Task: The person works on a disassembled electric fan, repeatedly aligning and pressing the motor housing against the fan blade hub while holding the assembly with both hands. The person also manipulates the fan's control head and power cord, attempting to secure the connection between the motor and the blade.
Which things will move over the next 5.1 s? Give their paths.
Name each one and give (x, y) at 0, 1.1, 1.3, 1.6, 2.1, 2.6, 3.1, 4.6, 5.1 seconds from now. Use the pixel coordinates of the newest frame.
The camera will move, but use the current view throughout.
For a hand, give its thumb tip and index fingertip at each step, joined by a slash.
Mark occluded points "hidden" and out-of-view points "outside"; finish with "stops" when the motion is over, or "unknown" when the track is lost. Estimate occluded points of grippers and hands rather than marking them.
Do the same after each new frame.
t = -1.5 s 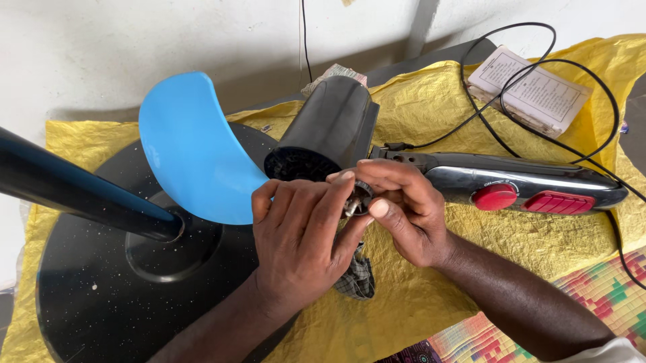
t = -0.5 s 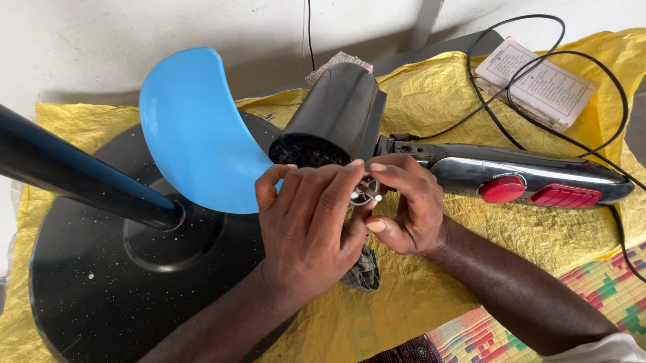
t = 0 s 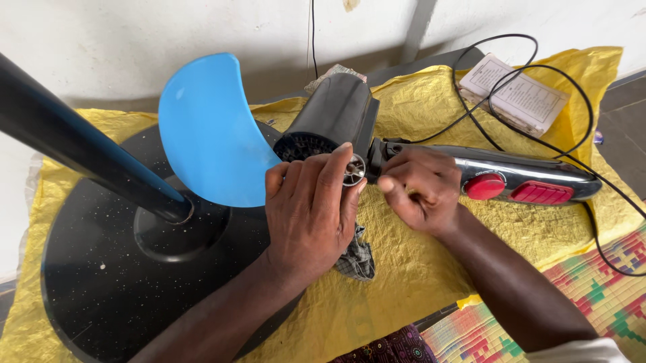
black knob with metal bolt: (352, 169) (363, 180) (365, 180) (372, 179) (371, 183) (373, 186) (375, 185) (369, 181) (342, 160)
grey cloth rag: (356, 258) hidden hidden (382, 249) (444, 253) (509, 258) hidden hidden hidden
left hand: (362, 181)/(346, 144) (363, 192)/(355, 159) (364, 193)/(357, 161) (371, 193)/(362, 159) (370, 196)/(362, 165) (371, 198)/(362, 169) (374, 198)/(365, 170) (368, 194)/(361, 167) (351, 172)/(336, 141)
right hand: (384, 178)/(392, 186) (410, 166)/(407, 150) (407, 168)/(407, 154) (392, 249)/(380, 248) outside (514, 267)/(515, 253) (441, 200)/(439, 199) (399, 141)/(395, 136) (393, 142)/(405, 148)

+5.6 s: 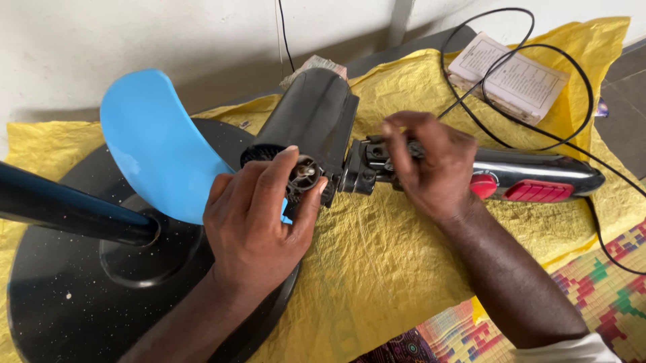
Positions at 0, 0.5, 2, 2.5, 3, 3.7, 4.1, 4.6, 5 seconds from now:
black knob with metal bolt: (305, 172) (309, 175) (294, 170) (297, 171) (298, 175) (300, 177) (294, 177) (293, 182) (297, 176)
grey cloth rag: (414, 150) hidden hidden hidden (343, 269) (354, 181) (350, 185) (315, 130) (334, 222)
right hand: (389, 126)/(393, 126) (327, 193)/(328, 152) (298, 292)/(301, 281) (310, 288)/(317, 262) (354, 289)/(331, 267) (361, 187)/(353, 173) (348, 210)/(337, 200) (322, 163)/(309, 134) (342, 247)/(326, 248)

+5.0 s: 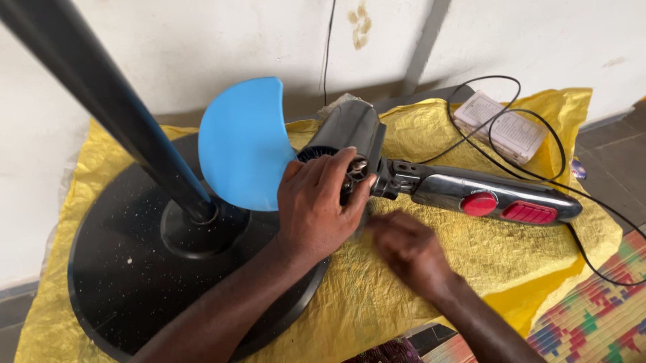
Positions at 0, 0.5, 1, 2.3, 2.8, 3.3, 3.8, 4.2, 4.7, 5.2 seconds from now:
black knob with metal bolt: (357, 167) (382, 193) (370, 185) (415, 157) stops
grey cloth rag: (364, 222) (356, 244) stops
left hand: (370, 176)/(352, 152) (394, 201)/(374, 175) (380, 189)/(368, 156) (359, 184)/(346, 178) (363, 182)/(349, 180) stops
right hand: (372, 240)/(361, 238) (402, 211)/(391, 189) (382, 174)/(369, 161) (411, 171)/(409, 150) (405, 170)/(406, 154) (414, 164)/(415, 151) (407, 155)/(424, 155) (412, 155)/(412, 149) (402, 169)/(417, 158) (415, 166)/(411, 151)

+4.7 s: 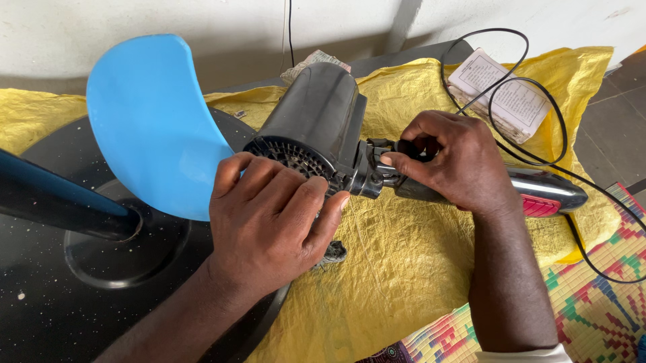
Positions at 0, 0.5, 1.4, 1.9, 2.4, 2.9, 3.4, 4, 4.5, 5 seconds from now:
left hand: (343, 194)/(320, 190) (344, 193)/(319, 190) (345, 193)/(320, 191) (346, 193)/(320, 192) (346, 193)/(316, 196) (343, 200)/(309, 204) stops
right hand: (390, 157)/(410, 142) (407, 156)/(403, 136) (407, 153)/(403, 132) (400, 145)/(406, 135) (397, 157)/(401, 141) (402, 165)/(395, 139) (407, 143)/(404, 127) (403, 144)/(403, 132) (406, 158)/(405, 132) (408, 155)/(406, 125)

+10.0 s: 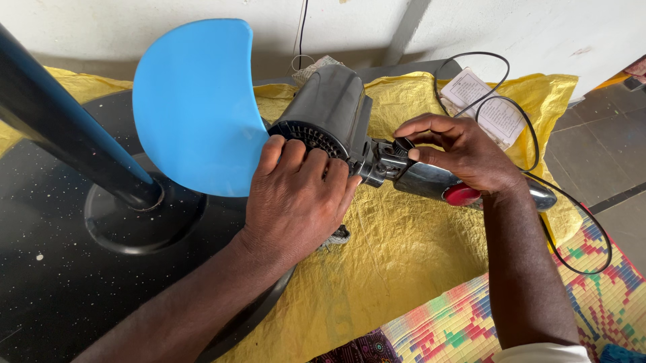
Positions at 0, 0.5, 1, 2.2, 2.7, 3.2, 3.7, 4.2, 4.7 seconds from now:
left hand: (351, 184)/(324, 183) (350, 181)/(323, 187) (350, 185)/(323, 186) (357, 183)/(331, 177) (347, 184)/(326, 174) (345, 187)/(322, 177) (352, 180)/(329, 175) (364, 205)/(346, 180) (352, 208)/(333, 169)

